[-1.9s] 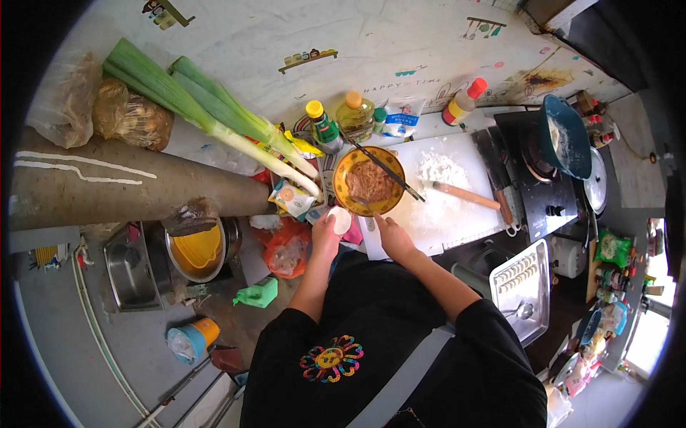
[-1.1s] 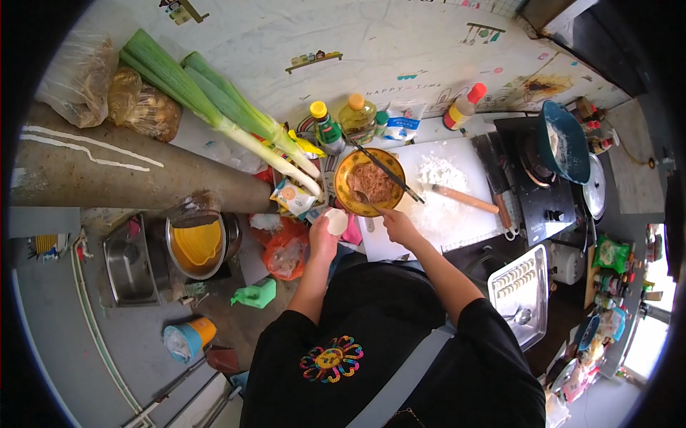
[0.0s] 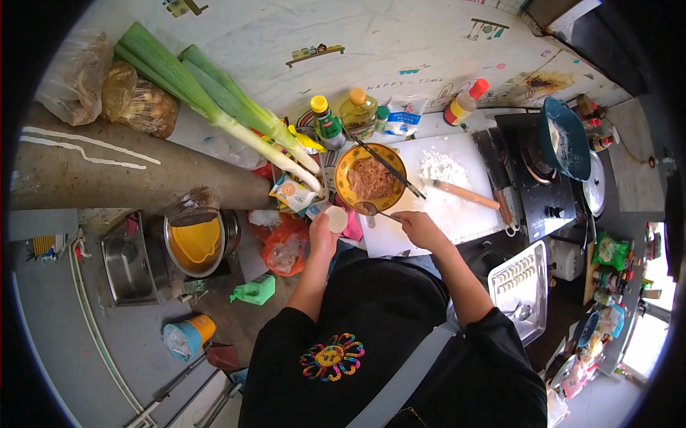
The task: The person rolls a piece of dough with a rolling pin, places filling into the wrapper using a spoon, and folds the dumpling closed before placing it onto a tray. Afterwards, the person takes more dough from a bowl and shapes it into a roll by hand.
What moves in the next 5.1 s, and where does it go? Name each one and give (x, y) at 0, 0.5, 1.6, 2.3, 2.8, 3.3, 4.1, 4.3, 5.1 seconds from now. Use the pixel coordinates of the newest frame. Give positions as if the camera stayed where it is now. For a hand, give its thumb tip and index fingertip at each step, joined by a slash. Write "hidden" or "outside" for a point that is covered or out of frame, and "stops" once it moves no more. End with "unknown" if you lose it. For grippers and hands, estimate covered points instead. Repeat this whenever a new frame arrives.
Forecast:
dumpling wrapper: (336, 219) (339, 218) (445, 196) (457, 199) (451, 200) (436, 194) (432, 186) (437, 190) (379, 188)
metal filling spoon: (381, 213) (389, 206) (462, 202) (491, 212) (482, 207) (464, 200) (474, 206) (494, 200) (434, 188)
left hand: (325, 212)/(333, 205) (328, 211)/(335, 204) (437, 200)/(447, 173) (448, 205)/(459, 177) (445, 207)/(453, 174) (431, 201)/(435, 166) (426, 199)/(421, 164) (425, 200)/(428, 167) (367, 197)/(373, 167)
right hand: (404, 220)/(392, 214) (405, 218)/(397, 212) (483, 231)/(479, 215) (514, 230)/(513, 216) (511, 226)/(506, 210) (492, 229)/(484, 213) (499, 237)/(497, 223) (512, 233)/(511, 216) (466, 216)/(459, 199)

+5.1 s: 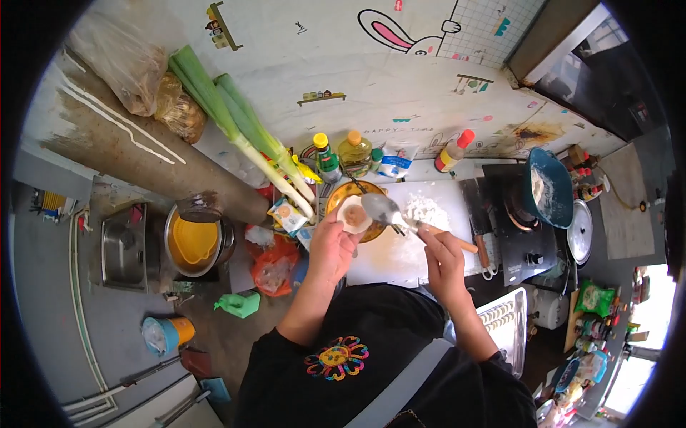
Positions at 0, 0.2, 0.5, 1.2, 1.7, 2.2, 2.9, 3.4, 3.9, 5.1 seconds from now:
dumpling wrapper: (354, 215) (334, 210) (338, 212) (376, 220) (461, 258) (480, 283) (498, 289) (493, 291) (498, 290) (497, 298)
metal filling spoon: (398, 219) (382, 212) (370, 221) (385, 239) stops
left hand: (343, 221)/(352, 198) (320, 216)/(331, 195) (323, 218)/(334, 199) (368, 237)/(376, 203) (452, 276)/(466, 236) (479, 294)/(490, 267) (496, 296)/(505, 261) (497, 299)/(506, 266) (493, 300)/(505, 279) (497, 304)/(512, 273)
right hand: (426, 247)/(418, 230) (406, 237)/(399, 222) (386, 243)/(378, 226) (393, 246)/(399, 228) (464, 278)/(475, 273) (487, 292)/(499, 290) (495, 303)/(512, 282) (500, 300)/(510, 288) (505, 298)/(516, 291) (501, 304)/(513, 296)

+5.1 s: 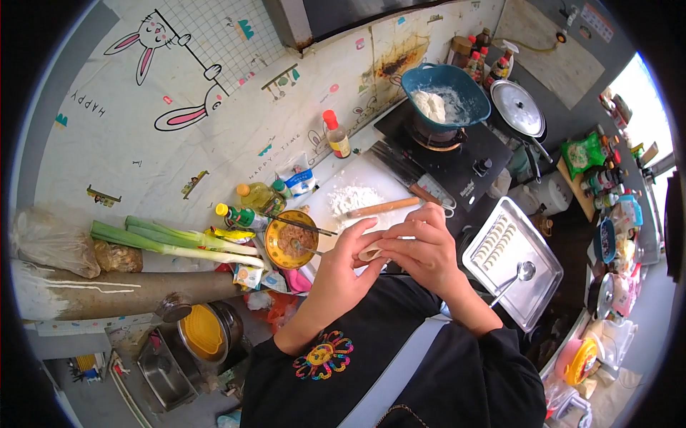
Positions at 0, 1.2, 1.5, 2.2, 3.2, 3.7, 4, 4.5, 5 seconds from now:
dumpling wrapper: (371, 254) (380, 236) (381, 232) (381, 247) (370, 245) (372, 239) (373, 242) (376, 252) (376, 260)
left hand: (383, 257)/(374, 221) (381, 248)/(373, 226) (383, 245)/(374, 224) (389, 253)/(382, 233) (377, 252)/(371, 217) (349, 234)/(389, 212) (348, 238)/(390, 220) (340, 239)/(392, 239) (342, 239)/(391, 236)
right hand: (384, 256)/(385, 242) (397, 238)/(409, 228) (393, 243)/(409, 215) (391, 248)/(391, 230) (386, 248)/(385, 233) (382, 250)/(383, 232) (385, 253)/(385, 238) (378, 260)/(375, 236) (375, 261)/(377, 245)

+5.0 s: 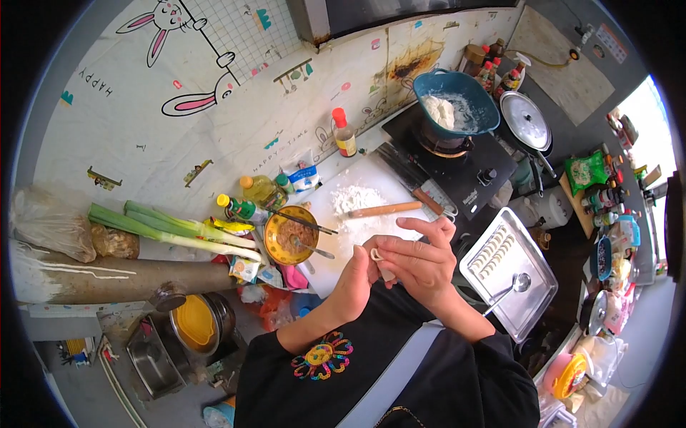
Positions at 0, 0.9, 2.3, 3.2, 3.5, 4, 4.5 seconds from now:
left hand: (350, 240)/(398, 240) (345, 240)/(400, 243) (358, 238)/(395, 243) (363, 246)/(391, 219) (366, 248)/(391, 218) (366, 248)/(389, 219) (361, 248)/(380, 209)

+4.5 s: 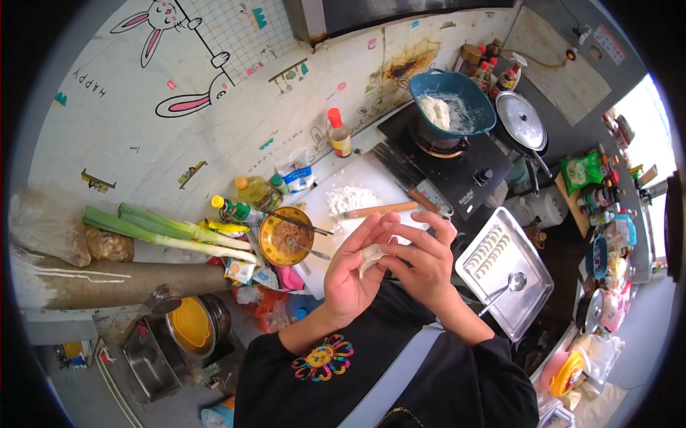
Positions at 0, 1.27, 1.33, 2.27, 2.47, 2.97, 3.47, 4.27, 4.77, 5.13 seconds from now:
dumpling wrapper: (371, 258) (429, 227) (435, 226) (463, 236) (451, 244) (408, 235) (383, 239) (377, 227) (373, 215) (357, 209)
wooden rolling pin: (379, 210) (379, 210) (379, 210) (379, 210) (379, 210) (379, 210) (379, 210) (382, 209) (379, 187) (377, 188)
left hand: (358, 251)/(377, 211) (420, 224)/(426, 185) (428, 224)/(433, 185) (448, 223)/(460, 202) (430, 213)/(448, 206) (383, 214)/(415, 209) (367, 224)/(389, 224) (364, 215)/(366, 205) (357, 190)/(361, 179) (357, 226)/(352, 203)
right hand: (381, 262)/(387, 246) (441, 227)/(450, 210) (446, 225)/(454, 210) (470, 238)/(478, 210) (456, 255)/(456, 228) (421, 243)/(426, 219) (383, 247)/(378, 228) (379, 231)/(378, 224) (376, 220)/(374, 212) (361, 213)/(358, 206)

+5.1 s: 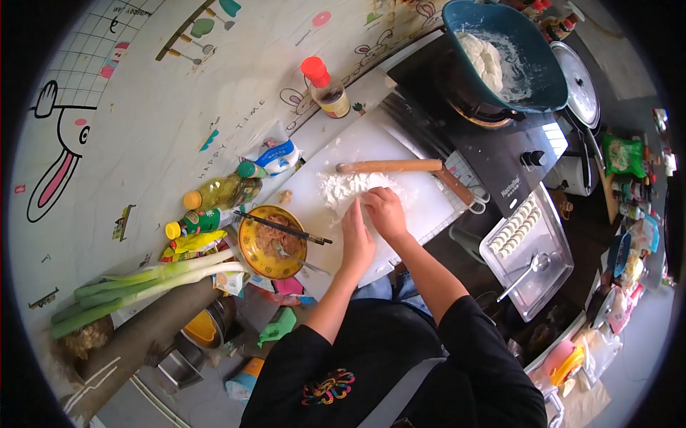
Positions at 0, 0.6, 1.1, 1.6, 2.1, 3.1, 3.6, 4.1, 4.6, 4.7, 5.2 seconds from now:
dumpling wrapper: (363, 199) (375, 213) (376, 208) (377, 209) (455, 232) (506, 272) (503, 260) (502, 258) (503, 257) (505, 258) (527, 272)
left hand: (364, 227)/(356, 198) (370, 221)/(369, 209) (371, 217)/(369, 205) (359, 224)/(359, 207) (439, 220)/(441, 211) (503, 263)/(503, 262) (500, 261)/(496, 253) (497, 265)/(495, 254) (499, 265)/(498, 254) (501, 267)/(500, 256) (517, 262)/(508, 254)
right hand: (369, 205)/(364, 196) (384, 222)/(384, 208) (385, 216)/(385, 205) (380, 219)/(377, 207) (454, 239)/(460, 230) (507, 276)/(510, 272) (505, 264)/(507, 263) (502, 267)/(506, 266) (501, 265)/(505, 263) (501, 267)/(505, 264) (522, 282)/(529, 280)

